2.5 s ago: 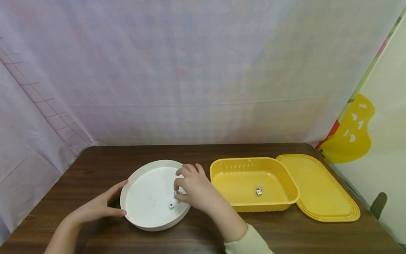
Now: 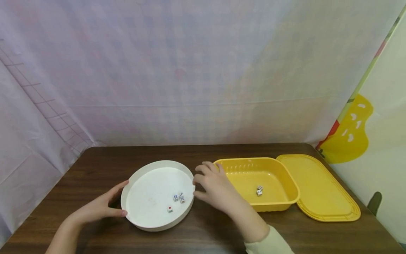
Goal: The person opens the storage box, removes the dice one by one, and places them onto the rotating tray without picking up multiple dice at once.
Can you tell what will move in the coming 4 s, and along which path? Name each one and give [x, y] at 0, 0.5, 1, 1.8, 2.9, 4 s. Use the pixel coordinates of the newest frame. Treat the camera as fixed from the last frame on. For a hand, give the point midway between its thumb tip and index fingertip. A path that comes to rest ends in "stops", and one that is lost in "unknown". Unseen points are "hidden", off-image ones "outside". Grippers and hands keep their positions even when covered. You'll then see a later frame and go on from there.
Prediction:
right hand: [200, 188] [213, 187] [225, 186] [243, 183] [261, 186] [262, 187]

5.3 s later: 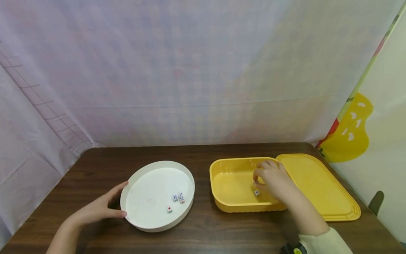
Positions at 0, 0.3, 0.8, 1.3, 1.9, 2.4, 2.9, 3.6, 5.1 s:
small white die: [255, 183] [252, 182] [246, 182] [236, 181] [222, 181] [208, 184] [197, 188] [184, 195] [170, 202]
right hand: [259, 183] [256, 181] [251, 182] [242, 182] [227, 180] [215, 184] [205, 188] [192, 194] [177, 202]

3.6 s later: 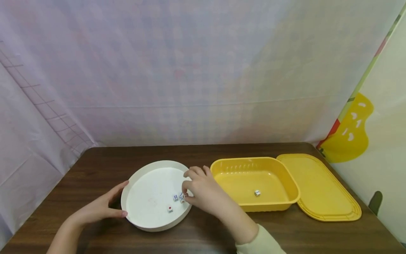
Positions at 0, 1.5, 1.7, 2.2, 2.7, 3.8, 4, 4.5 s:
small white die: [184, 195] [171, 202] stops
right hand: [192, 194] [177, 202] [176, 201] [179, 198] [185, 194] [202, 189] [205, 187] [218, 183]

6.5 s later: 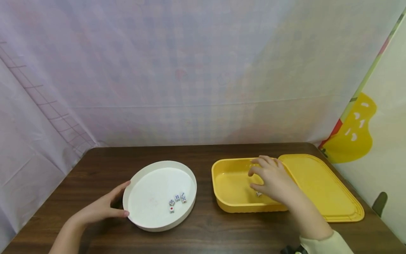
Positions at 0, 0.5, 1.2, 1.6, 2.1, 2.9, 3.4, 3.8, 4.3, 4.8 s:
small white die: [259, 194] [259, 194] [259, 194] [258, 193] [258, 191] [252, 186] [244, 187] [237, 188] [225, 189] [218, 188]
right hand: [254, 180] [259, 183] [260, 188] [261, 189] [262, 190] [256, 185] [248, 186] [241, 188] [229, 188] [223, 188]

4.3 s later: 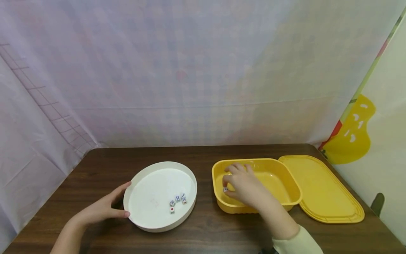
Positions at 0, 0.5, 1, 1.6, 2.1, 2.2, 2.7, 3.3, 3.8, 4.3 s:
small white die: [225, 190] [218, 189] [215, 188] [203, 187] [191, 191] [188, 193] [182, 201] [181, 206] [182, 209] [182, 212]
right hand: [230, 188] [223, 188] [220, 188] [208, 188] [197, 191] [195, 193] [189, 201] [187, 205] [186, 205] unknown

